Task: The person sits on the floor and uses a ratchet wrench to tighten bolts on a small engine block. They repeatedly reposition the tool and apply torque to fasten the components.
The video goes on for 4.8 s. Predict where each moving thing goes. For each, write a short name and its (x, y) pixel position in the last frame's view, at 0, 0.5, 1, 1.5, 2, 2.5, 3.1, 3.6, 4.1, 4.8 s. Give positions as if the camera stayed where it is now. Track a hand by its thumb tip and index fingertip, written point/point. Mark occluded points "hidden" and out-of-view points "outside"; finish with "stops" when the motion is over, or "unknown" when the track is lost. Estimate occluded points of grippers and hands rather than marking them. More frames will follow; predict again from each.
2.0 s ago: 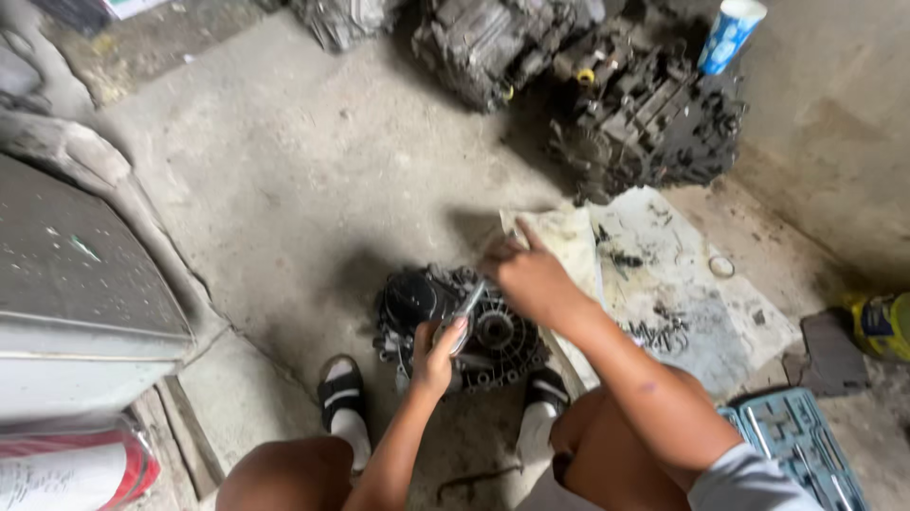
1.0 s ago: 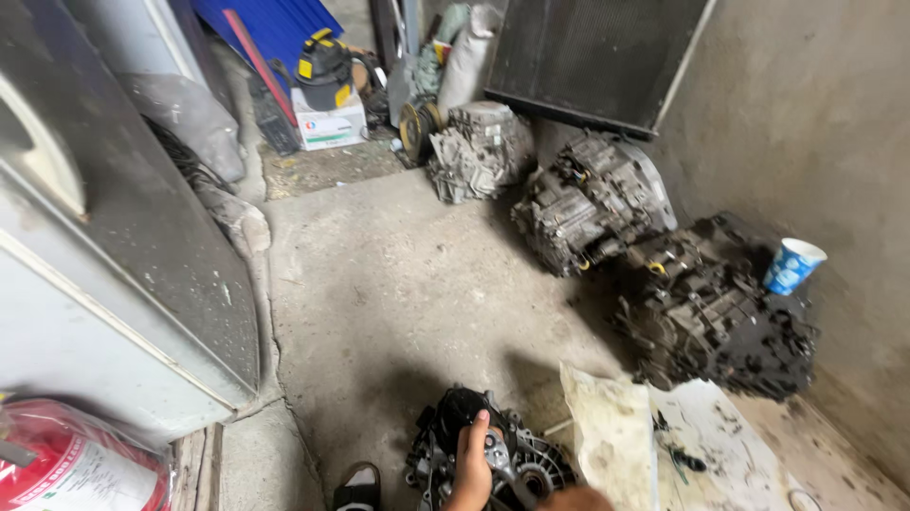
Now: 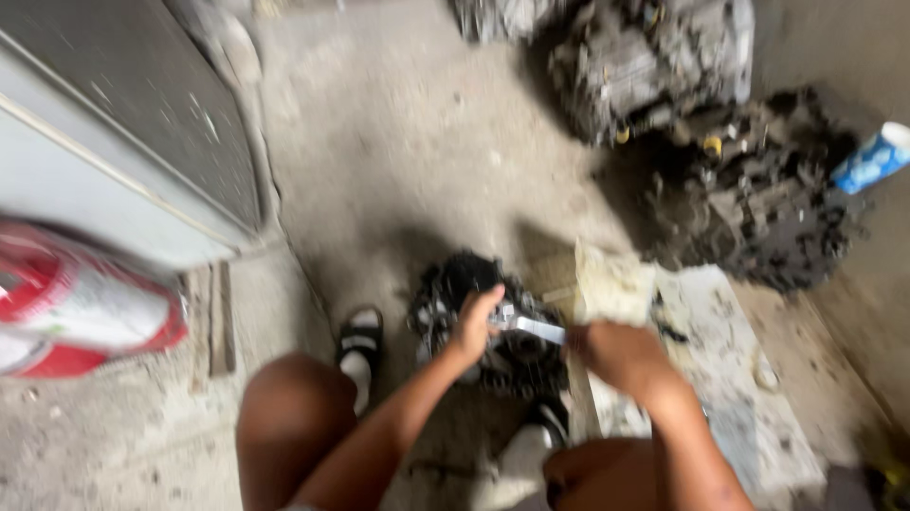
chrome ratchet wrench: (559, 335) (515, 385) (549, 322) (559, 319) (521, 398) (548, 373) (545, 315) (557, 334) (529, 387) (518, 392)
left hand: (496, 292)/(503, 313) (480, 283)/(499, 317) (483, 304)/(492, 322) (526, 327)/(511, 347) (501, 305)/(510, 329) (500, 312)/(503, 329) (492, 308)/(494, 336) (493, 312)/(507, 340) (491, 298)/(507, 327) (486, 300)/(505, 332)
right hand: (568, 350)/(568, 351) (524, 420)/(548, 425) (578, 329)/(571, 322) (582, 315)/(569, 304) (523, 433)/(558, 444) (560, 399)/(566, 400) (538, 332)/(543, 311) (570, 339)/(558, 332) (544, 420)/(550, 425) (532, 439)/(549, 445)

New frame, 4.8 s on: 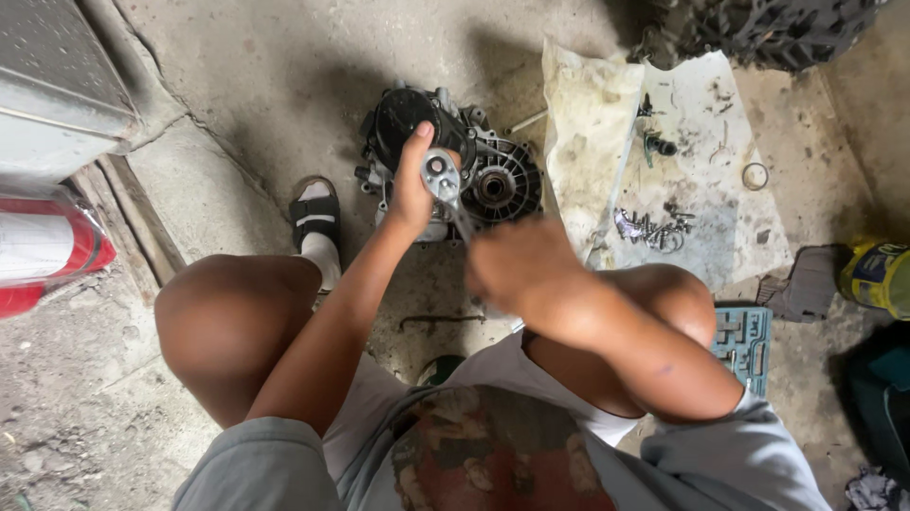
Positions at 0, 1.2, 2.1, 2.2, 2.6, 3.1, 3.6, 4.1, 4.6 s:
chrome ratchet wrench: (469, 236) (510, 207) (455, 250) (467, 240) (499, 149) (503, 135) (475, 244) (506, 207) (487, 120)
left hand: (420, 132)/(451, 169) (435, 146)/(456, 174) (449, 130)/(459, 164) (442, 131)/(455, 156) (460, 160)/(458, 186) (486, 194)/(477, 204) (445, 137)/(459, 168) (429, 128)/(457, 160) (435, 141)/(456, 180)
right hand: (485, 284)/(505, 286) (526, 227)/(536, 240) (445, 292)/(503, 300) (461, 269)/(508, 283) (516, 170)/(515, 159) (516, 128)/(498, 115) (476, 275)/(511, 273) (506, 202)/(493, 194) (492, 141)/(480, 124)

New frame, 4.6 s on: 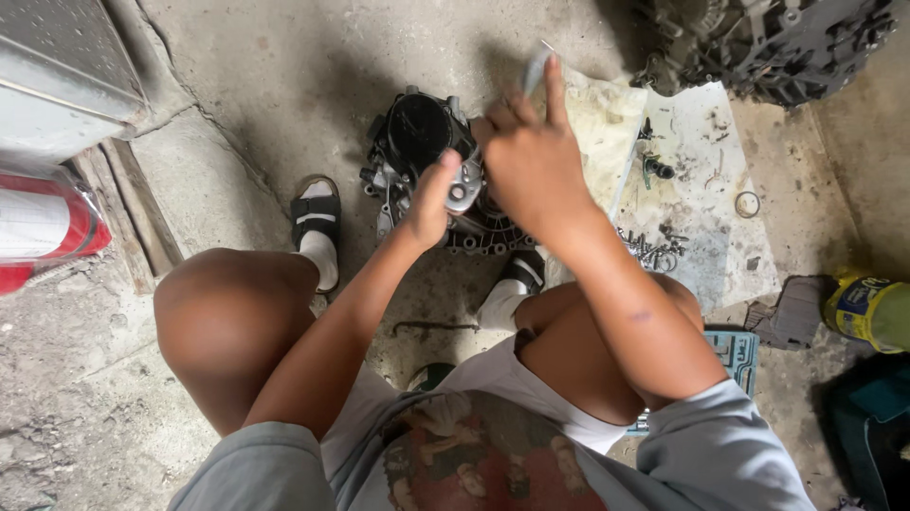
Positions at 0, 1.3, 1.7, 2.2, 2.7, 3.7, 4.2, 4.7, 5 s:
chrome ratchet wrench: (498, 131) (493, 127) (471, 257) (517, 172) (493, 133) (522, 196) (510, 141) (514, 169) (494, 216)
left hand: (444, 148)/(462, 187) (450, 158)/(479, 178) (445, 138)/(476, 162) (435, 139)/(467, 175) (454, 155)/(480, 177) (454, 166)/(455, 163) (487, 194)/(481, 212) (440, 120)/(447, 144) (448, 119)/(463, 122)
right hand: (502, 151)/(491, 134) (504, 142)/(489, 131) (464, 277)/(502, 279) (519, 187)/(516, 180) (510, 145)/(491, 135) (527, 221)/(529, 222) (508, 139)/(507, 133) (518, 184)/(533, 173) (495, 242)/(510, 230)

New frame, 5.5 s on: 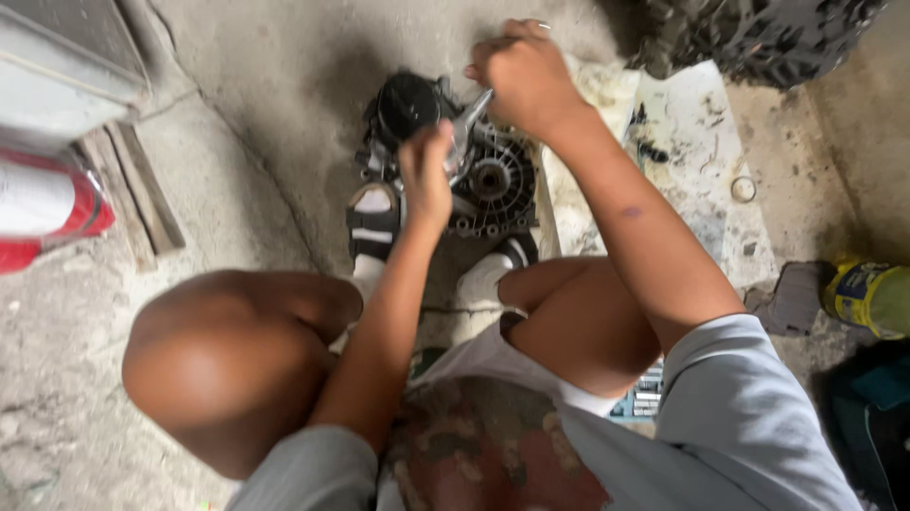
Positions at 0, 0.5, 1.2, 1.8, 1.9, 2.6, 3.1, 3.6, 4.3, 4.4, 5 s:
chrome ratchet wrench: (486, 98) (491, 199) (489, 154) (479, 122) (499, 150) (461, 109) (513, 149) (531, 148) (524, 24) (524, 27) (511, 36)
left hand: (439, 130)/(450, 139) (456, 124)/(453, 116) (405, 121)/(426, 149) (412, 145)/(420, 170) (405, 142)/(423, 162) (411, 170)/(436, 176) (436, 153)/(433, 145) (451, 133)/(458, 135) outside outside/(459, 2) outside/(427, 27)
right hand: (474, 77)/(485, 75) (490, 222)/(509, 218) (530, 181)/(532, 182) (501, 121)/(496, 110) (515, 155)/(515, 151) (443, 83)/(479, 76) (523, 120)/(546, 149) (534, 143)/(555, 144) (528, 43)/(553, 45) (529, 43)/(554, 46) (528, 56)/(532, 41)

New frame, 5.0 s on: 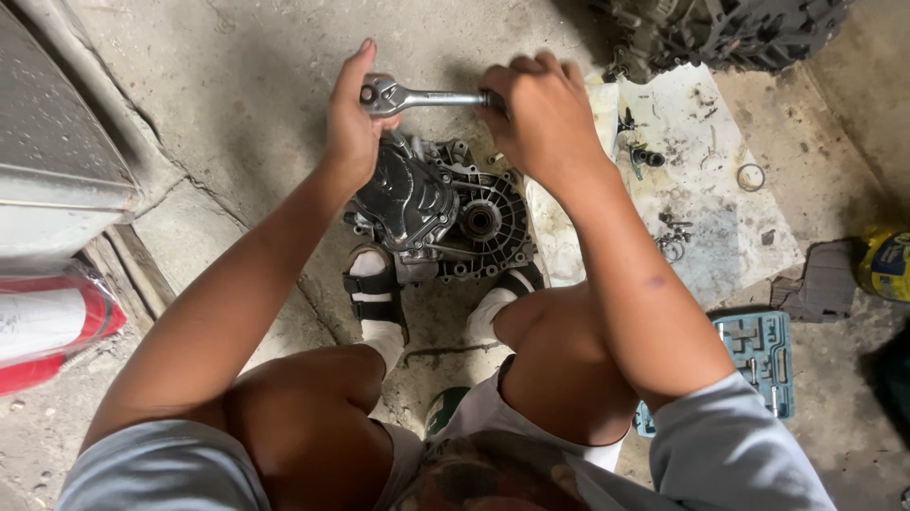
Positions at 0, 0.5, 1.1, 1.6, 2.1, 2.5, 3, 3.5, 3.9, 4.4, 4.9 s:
chrome ratchet wrench: (465, 98) (409, 157) (447, 89) (428, 29) (451, 92) (472, 106) (438, 150) (420, 164) (463, 55) (466, 85) (440, 122)
left hand: (371, 54)/(379, 103) (337, 42)/(376, 90) (331, 51)/(369, 93) (346, 43)/(372, 106) (346, 44)/(376, 107) (382, 64)/(411, 112) (361, 45)/(394, 102) (351, 43)/(384, 101) (371, 53)/(408, 106) (398, 68)/(415, 118) (362, 50)/(391, 75)
right hand: (486, 116)/(487, 100) (418, 189)/(447, 185) (451, 91)/(446, 76) (437, 58)/(425, 28) (420, 116)/(435, 65) (448, 105)/(460, 101) (450, 166)/(468, 173) (439, 184)/(456, 182) (442, 81)/(448, 52) (455, 92)/(454, 77) (442, 140)/(447, 135)

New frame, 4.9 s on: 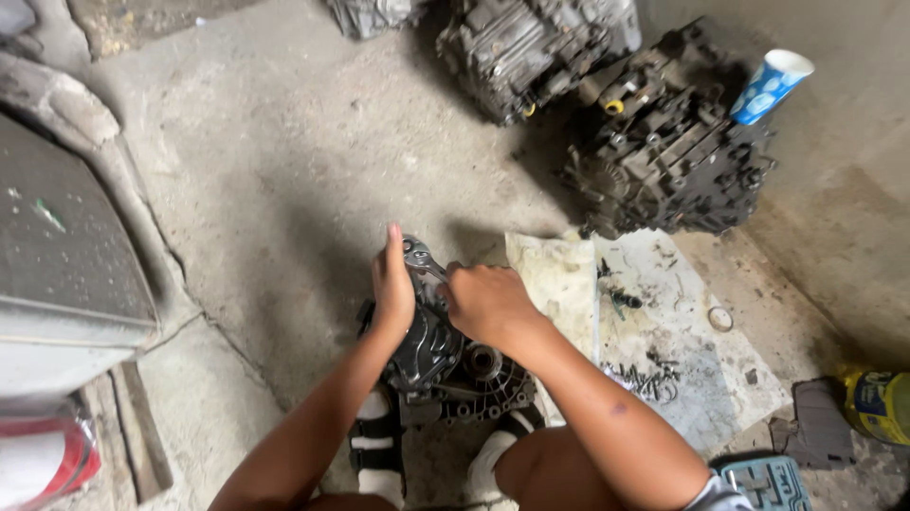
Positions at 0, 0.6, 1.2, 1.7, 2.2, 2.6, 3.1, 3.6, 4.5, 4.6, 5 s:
chrome ratchet wrench: (455, 284) (452, 295) (456, 286) (467, 235) (461, 244) (431, 319) (438, 322) (455, 240) (438, 308) (441, 292) (441, 304)
left hand: (396, 231)/(415, 247) (408, 227)/(414, 255) (397, 236)/(407, 255) (407, 235)/(419, 258) (419, 248)/(413, 270) (399, 233)/(408, 268) (406, 240)/(412, 274) (430, 259)/(425, 282) (385, 234)/(405, 264) (372, 236)/(396, 253) (380, 242)/(393, 269)
right hand: (458, 300)/(460, 295) (464, 320)/(467, 314) (469, 310)/(469, 303) (471, 260)/(463, 234) (480, 246)/(465, 231) (436, 348)/(459, 350) (456, 336)/(440, 303) (470, 270)/(453, 232) (454, 316)/(453, 310) (452, 303)/(450, 306) (450, 306)/(453, 314)

